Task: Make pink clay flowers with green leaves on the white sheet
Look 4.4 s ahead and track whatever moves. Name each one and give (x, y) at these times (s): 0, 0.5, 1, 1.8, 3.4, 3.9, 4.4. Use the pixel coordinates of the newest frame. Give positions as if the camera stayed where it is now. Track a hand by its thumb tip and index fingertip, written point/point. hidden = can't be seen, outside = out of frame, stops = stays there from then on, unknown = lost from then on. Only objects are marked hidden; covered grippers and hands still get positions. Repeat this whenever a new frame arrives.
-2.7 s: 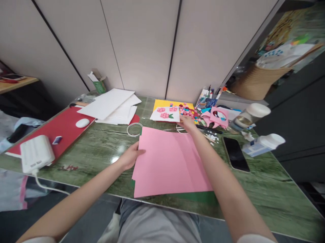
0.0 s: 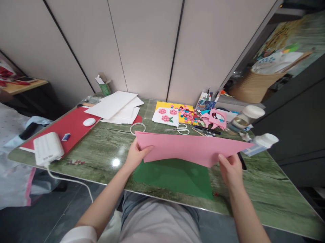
pink paper stack: (188, 147) (188, 143) (188, 145) (189, 146) (169, 163) (174, 163) (175, 163)
green paper sheet: (174, 176) (174, 176) (174, 176) (174, 176) (174, 176) (173, 129) (173, 102)
left hand: (154, 146)/(149, 138) (154, 147)/(150, 139) (156, 148)/(154, 141) (156, 147)/(155, 140) (145, 151)/(148, 150) (154, 151)/(156, 150) (152, 151)/(155, 148)
right hand: (219, 155)/(222, 148) (221, 155)/(220, 150) (228, 158)/(229, 156) (227, 161)/(231, 157) unknown

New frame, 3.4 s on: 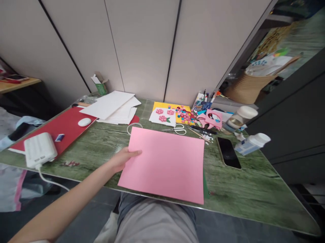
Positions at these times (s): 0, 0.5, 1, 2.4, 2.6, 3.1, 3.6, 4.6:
pink paper stack: (165, 163) (170, 163) (168, 161) (169, 159) (170, 160) (173, 161) (173, 161) (189, 152)
green paper sheet: (206, 185) (182, 130) (170, 103) (143, 106) stops
left hand: (142, 152)/(145, 150) (150, 151)/(153, 150) (149, 152)/(152, 148) (143, 149)/(147, 144) (144, 150)/(148, 144) (146, 150)/(149, 144) (146, 151)/(147, 145) (149, 149)/(144, 140)

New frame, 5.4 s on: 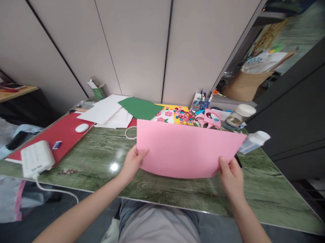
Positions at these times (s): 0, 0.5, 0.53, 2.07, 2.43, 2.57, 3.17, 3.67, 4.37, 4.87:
white sheet with pink clay flowers: (164, 117) (164, 117) (164, 117) (164, 117) (164, 117) (164, 117) (164, 117) (165, 115) (175, 159) (174, 160)
pink paper stack: (186, 150) (174, 166) stops
light green leaf piece: hidden hidden hidden hidden (197, 117) (194, 116) (161, 141) (162, 143) (153, 134) (156, 137)
left hand: (148, 149)/(148, 144) (149, 157)/(150, 156) (149, 157)/(150, 156) (172, 164)/(177, 163) (172, 163)/(177, 162) (172, 159)/(177, 155) (163, 140)/(164, 142) (165, 143)/(165, 144) (155, 134)/(154, 134) (158, 137)/(158, 136)
right hand: (219, 158)/(216, 155) (201, 161)/(203, 166) (201, 161)/(203, 166) (198, 124)/(199, 123) (198, 120)/(202, 123) (191, 119)/(194, 122) (171, 126)/(172, 129) (173, 116)/(176, 119) (195, 162)/(196, 163) (192, 176)/(182, 166)

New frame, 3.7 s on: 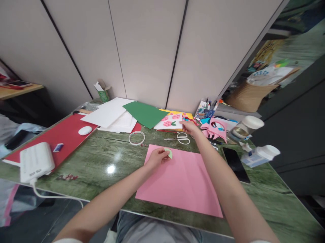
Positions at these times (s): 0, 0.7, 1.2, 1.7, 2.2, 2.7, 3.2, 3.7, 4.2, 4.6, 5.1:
white sheet with pink clay flowers: (170, 122) (183, 171) (185, 174) stops
thin white tape roll: (137, 138) (137, 138) (137, 138) (137, 138) (137, 138) (137, 138) (137, 136) (138, 136) (177, 152) (175, 158) (173, 155)
light green leaf piece: (169, 153) (159, 141) (161, 144) (164, 147) (174, 157) (169, 150) (162, 140) stops
light green leaf piece: hidden hidden hidden hidden (180, 163) (188, 157) (195, 158) (195, 164) hidden hidden hidden
left hand: (171, 152)/(170, 152) (161, 141)/(159, 141) (163, 145)/(163, 144) (166, 147)/(166, 144) (176, 159)/(175, 155) (169, 151)/(169, 147) (146, 141)/(144, 135) (144, 140)/(142, 138) (178, 164)/(178, 156) (181, 171)/(182, 165) (178, 169)/(179, 164)
right hand: (179, 123)/(182, 126) (202, 174)/(202, 174) (198, 189)/(188, 177) (199, 183)/(191, 176) (179, 159)/(179, 163) (184, 157)/(188, 160) (191, 158)/(194, 155) (194, 157)/(194, 157) (189, 164)/(190, 148) (185, 166)/(183, 160) (186, 165)/(185, 161)

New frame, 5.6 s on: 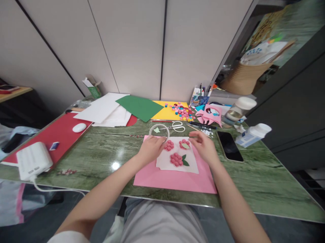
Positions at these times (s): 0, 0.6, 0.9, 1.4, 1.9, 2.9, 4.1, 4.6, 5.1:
thin white tape roll: (159, 134) (149, 135) (151, 134) (151, 135) (151, 135) (165, 139) (165, 140) (166, 140) (163, 139)
left hand: (165, 145)/(164, 141) (156, 138)/(154, 136) (157, 139)/(154, 137) (156, 139)/(154, 137) (156, 139)/(154, 137) (172, 152)/(169, 147) (171, 154)/(170, 146) (171, 154)/(172, 148) (172, 153)/(170, 146)
right hand: (191, 140)/(191, 136) (204, 139)/(203, 134) (204, 145)/(201, 141) (196, 150)/(193, 145) (203, 142)/(200, 138) (179, 148)/(174, 140) (179, 148)/(175, 144) (179, 148)/(178, 149) (193, 136)/(192, 135)

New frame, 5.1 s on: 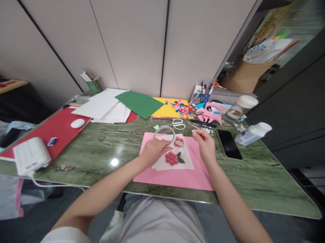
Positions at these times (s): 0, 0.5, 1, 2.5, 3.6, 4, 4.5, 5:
thin white tape roll: (164, 136) (163, 137) (164, 138) (164, 138) (164, 138) (163, 139) (163, 138) (164, 143)
left hand: (172, 150)/(170, 144) (171, 149)/(169, 142) (171, 149)/(169, 143) (170, 150)/(171, 145) (169, 145)/(168, 143) (168, 143)/(168, 143) (168, 145)/(168, 144) (169, 146)/(169, 146)
right hand: (193, 134)/(193, 132) (179, 144)/(180, 133) (179, 143)/(183, 132) (177, 145)/(184, 132) (176, 142)/(183, 128) (175, 145)/(181, 131) (176, 143)/(181, 131) (174, 145)/(177, 133)

